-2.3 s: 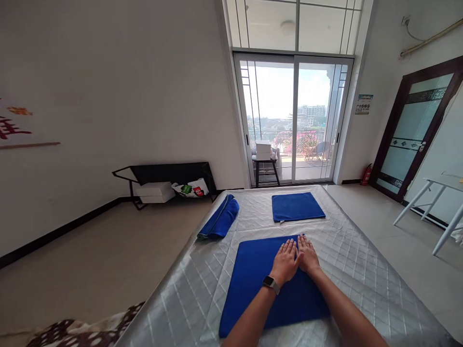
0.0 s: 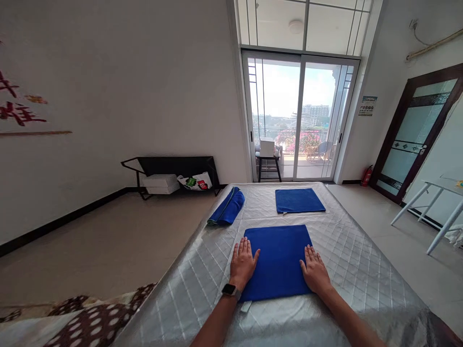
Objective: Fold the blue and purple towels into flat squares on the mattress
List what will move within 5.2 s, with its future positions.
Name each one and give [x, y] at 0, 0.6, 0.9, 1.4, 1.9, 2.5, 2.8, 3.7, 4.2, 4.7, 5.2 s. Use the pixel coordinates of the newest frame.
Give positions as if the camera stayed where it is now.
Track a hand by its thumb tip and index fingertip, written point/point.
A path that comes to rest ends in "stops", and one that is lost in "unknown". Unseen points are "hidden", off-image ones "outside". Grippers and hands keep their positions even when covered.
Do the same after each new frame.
left hand: [260, 250]/[252, 240] [275, 261]/[269, 248] [251, 268]/[243, 254] [295, 275]/[293, 255] [255, 275]/[248, 260] [252, 268]/[243, 257] [301, 252]/[299, 241] [256, 247]/[247, 238] [263, 244]/[256, 235] [284, 237]/[279, 229] [256, 237]/[248, 230]
right hand: [301, 260]/[304, 246] [300, 261]/[303, 247] [301, 261]/[303, 247] [300, 270]/[304, 255] [301, 271]/[304, 255] [297, 247]/[300, 236] [299, 249]/[300, 237] [296, 234]/[299, 225] stops

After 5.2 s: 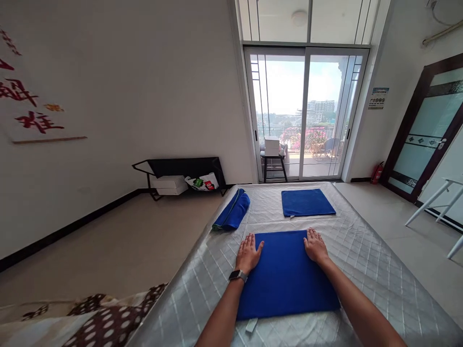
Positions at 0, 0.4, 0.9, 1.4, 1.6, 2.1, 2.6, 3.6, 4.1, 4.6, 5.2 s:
left hand: [262, 242]/[254, 234] [261, 243]/[252, 235] [309, 257]/[304, 244] [258, 258]/[249, 247] [259, 257]/[250, 247] [309, 274]/[305, 260] [261, 282]/[254, 264] [302, 291]/[297, 269] [257, 292]/[247, 274] [269, 272]/[261, 257] [262, 256]/[257, 245]
right hand: [304, 238]/[307, 228] [304, 249]/[308, 237] [305, 249]/[307, 237] [305, 246]/[308, 235] [307, 255]/[310, 242] [308, 265]/[309, 250] [308, 263]/[310, 249] [310, 281]/[312, 263] [310, 279]/[312, 262] [307, 257]/[309, 245] [307, 257]/[309, 244]

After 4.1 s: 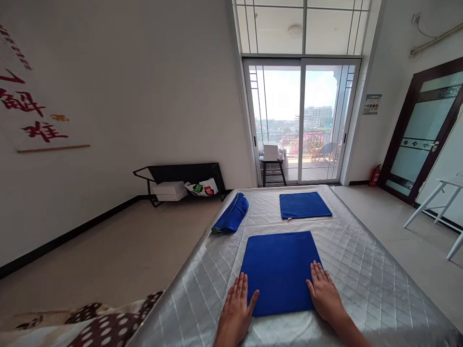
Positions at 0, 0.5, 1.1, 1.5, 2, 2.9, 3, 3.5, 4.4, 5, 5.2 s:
blue towel: [281, 270] [281, 270] [281, 270] [281, 270] [281, 270] [281, 270] [281, 270] [281, 270] [282, 259] [293, 271] [299, 266]
left hand: [255, 292]/[246, 275] [267, 272]/[259, 258] [260, 257]/[255, 246] [255, 259]/[252, 246] [264, 252]/[258, 240] [256, 245]/[249, 238] [256, 245]/[250, 239] [235, 327]/[238, 324] [233, 298]/[243, 293] [231, 267]/[239, 262] [245, 235]/[250, 237]
right hand: [307, 279]/[309, 262] [304, 257]/[306, 245] [304, 258]/[306, 245] [301, 243]/[304, 233] [299, 239]/[302, 230] [299, 239]/[303, 230] [300, 237]/[303, 228] [329, 302]/[324, 303] [331, 282]/[323, 281] [354, 257]/[340, 249] [361, 230]/[347, 223]

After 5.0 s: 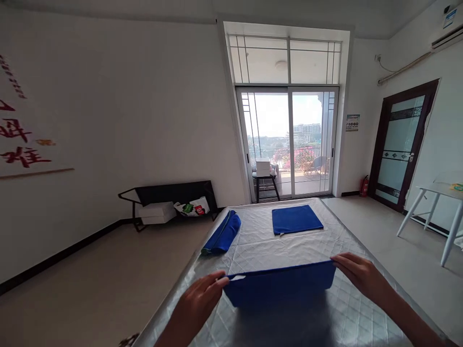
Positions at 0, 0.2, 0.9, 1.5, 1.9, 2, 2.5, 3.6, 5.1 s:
blue towel: [281, 285] [287, 280] [293, 194] [294, 215] stops
blue towel: [224, 234] [224, 234] [224, 234] [224, 234] [224, 234] [224, 234] [223, 231] [283, 313] [273, 289]
left hand: [220, 288]/[228, 282] [234, 253]/[239, 254] [268, 187]/[268, 186] [275, 228]/[279, 227] [275, 235]/[278, 236] [275, 236]/[278, 237] [229, 246]/[230, 242] [270, 303]/[274, 316] [257, 298]/[264, 286]
right hand: [337, 265]/[325, 258] [341, 238]/[330, 233] [317, 180]/[315, 180] [320, 223]/[316, 222] [322, 228]/[319, 227] [323, 228]/[319, 228] [330, 243]/[327, 244] [289, 279]/[293, 268] unknown

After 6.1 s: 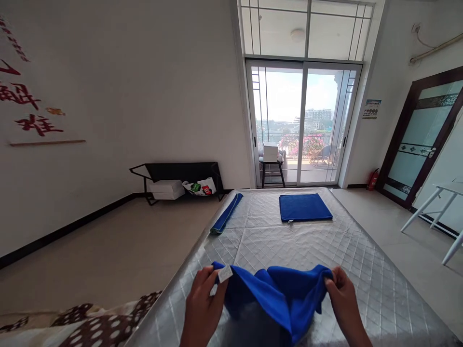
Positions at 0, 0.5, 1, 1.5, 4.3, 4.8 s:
blue towel: [279, 294] [292, 287] [286, 278] [285, 229] [279, 275] [279, 275]
left hand: [225, 275]/[227, 274] [155, 246]/[160, 251] [206, 228]/[202, 233] [188, 252]/[191, 250] unknown
right hand: [322, 274]/[330, 283] [381, 273]/[381, 266] [375, 234]/[373, 239] [372, 231]/[365, 231] [331, 241]/[328, 235] [331, 242]/[328, 235]

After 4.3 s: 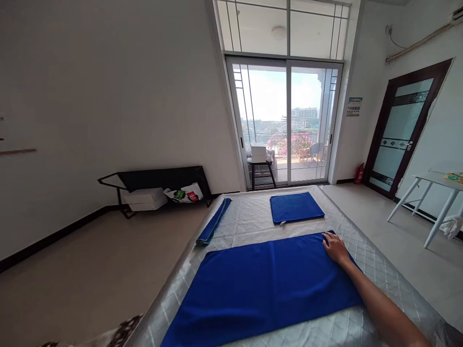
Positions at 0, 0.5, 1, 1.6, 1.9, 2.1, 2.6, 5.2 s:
right hand: [323, 239]/[320, 232] [323, 239]/[320, 232] [322, 239]/[320, 231] [324, 237]/[325, 230] [279, 248]/[278, 238] [272, 254]/[271, 243] [323, 236]/[326, 228] [285, 267]/[285, 253]

